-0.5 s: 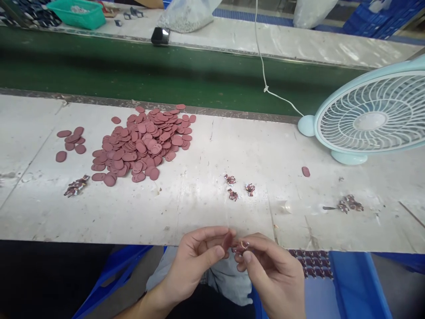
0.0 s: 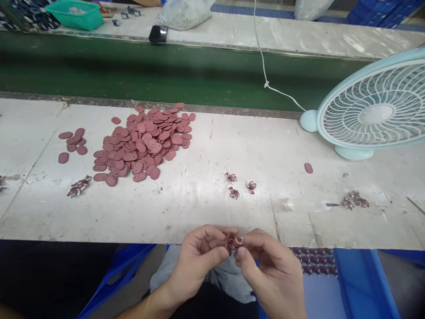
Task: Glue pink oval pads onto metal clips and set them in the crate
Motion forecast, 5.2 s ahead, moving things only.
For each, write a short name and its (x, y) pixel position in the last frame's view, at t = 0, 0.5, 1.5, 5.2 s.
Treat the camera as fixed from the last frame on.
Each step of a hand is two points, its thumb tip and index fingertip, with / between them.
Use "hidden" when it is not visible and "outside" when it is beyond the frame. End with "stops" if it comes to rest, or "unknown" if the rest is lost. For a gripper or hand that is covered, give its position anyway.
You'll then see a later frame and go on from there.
pink oval pad: (230, 242) (232, 243) (294, 287) hidden
metal clip: (236, 243) (238, 243) (295, 287) hidden
left hand: (228, 249)/(226, 243) (229, 248)/(228, 252) (222, 224)/(228, 220) (217, 196)/(227, 187)
right hand: (237, 248)/(234, 245) (238, 245)/(237, 247) (293, 286)/(294, 287) unknown

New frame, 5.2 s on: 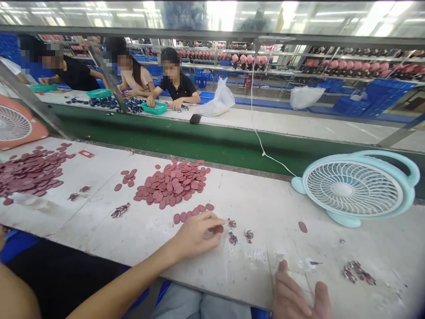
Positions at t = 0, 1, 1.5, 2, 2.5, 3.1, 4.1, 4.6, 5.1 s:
translucent glue bottle: (292, 262) (263, 272) (246, 289) (235, 281) (231, 279) (230, 280) (270, 279) (234, 284) (267, 270)
pink oval pad: (216, 229) (212, 272) (212, 279) (210, 277) (210, 277) (212, 278) (209, 274) stops
left hand: (218, 235)/(226, 229) (211, 278)/(217, 259) (208, 276)/(220, 269) (206, 275)/(219, 269) (206, 274)/(217, 270) (207, 277)/(217, 269) (205, 277)/(213, 265) stops

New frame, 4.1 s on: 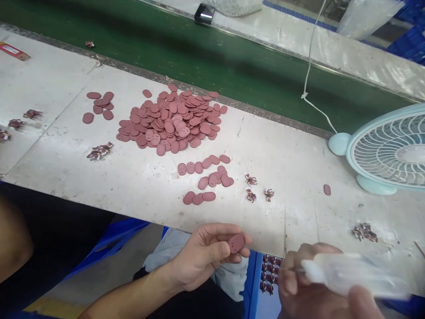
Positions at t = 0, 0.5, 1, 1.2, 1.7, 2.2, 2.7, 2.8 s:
translucent glue bottle: (352, 275) (308, 290) (333, 253) (338, 245) (336, 238) (333, 231) (330, 224) (330, 224)
pink oval pad: (236, 243) (237, 247) (235, 246) (233, 242) (227, 233) (228, 231) (239, 246) (238, 248)
metal clip: (269, 194) (269, 194) (269, 194) (269, 194) (269, 194) (280, 224) (252, 251) (249, 249)
left hand: (232, 247)/(241, 231) (233, 251)/(240, 234) (231, 250)/(238, 233) (230, 244)/(237, 230) (223, 231)/(230, 222) (225, 231)/(227, 225) (235, 254)/(239, 237) (235, 255)/(239, 238)
right hand: (349, 281)/(321, 249) (300, 295)/(296, 267) unknown

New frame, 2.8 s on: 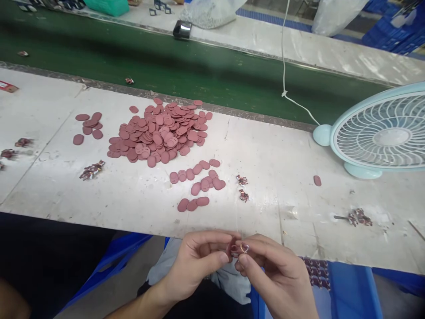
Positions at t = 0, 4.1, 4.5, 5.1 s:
pink oval pad: (230, 248) (265, 299) hidden hidden
metal clip: (240, 248) (266, 299) hidden hidden
pink oval pad: (203, 201) hidden hidden (233, 242)
right hand: (241, 256)/(235, 247) (260, 298)/(262, 299) (289, 303)/(282, 302) (327, 214)/(321, 204)

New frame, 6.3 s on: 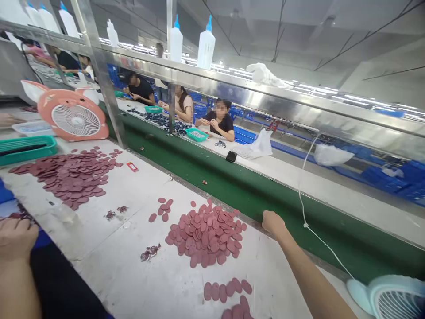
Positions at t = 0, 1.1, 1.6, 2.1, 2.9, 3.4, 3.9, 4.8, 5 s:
metal clip: hidden (243, 205) (283, 300) (284, 304) stops
right hand: (259, 219)/(262, 215) (240, 206)/(242, 204) (292, 318)/(284, 306) outside outside outside outside outside outside

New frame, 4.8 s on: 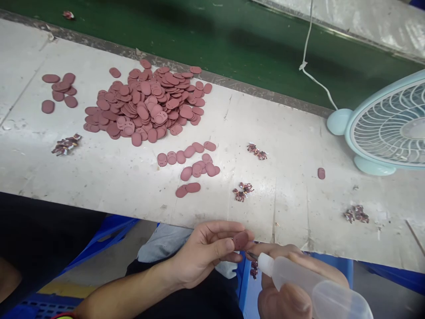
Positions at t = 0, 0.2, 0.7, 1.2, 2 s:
translucent glue bottle: (313, 286) (310, 284) (304, 209) (308, 206) (308, 206)
pink oval pad: (240, 240) (240, 239) (231, 233) (216, 224) (228, 237)
metal clip: (246, 187) (246, 187) (246, 187) (244, 189) (236, 236)
left hand: (237, 243)/(242, 228) (237, 243)/(242, 227) (226, 233)/(234, 221) (210, 225)/(219, 213) (224, 239)/(227, 222)
right hand: (302, 282)/(296, 258) (278, 273)/(285, 251) (323, 205)/(313, 199) (251, 200)/(237, 189) (239, 239)/(237, 232)

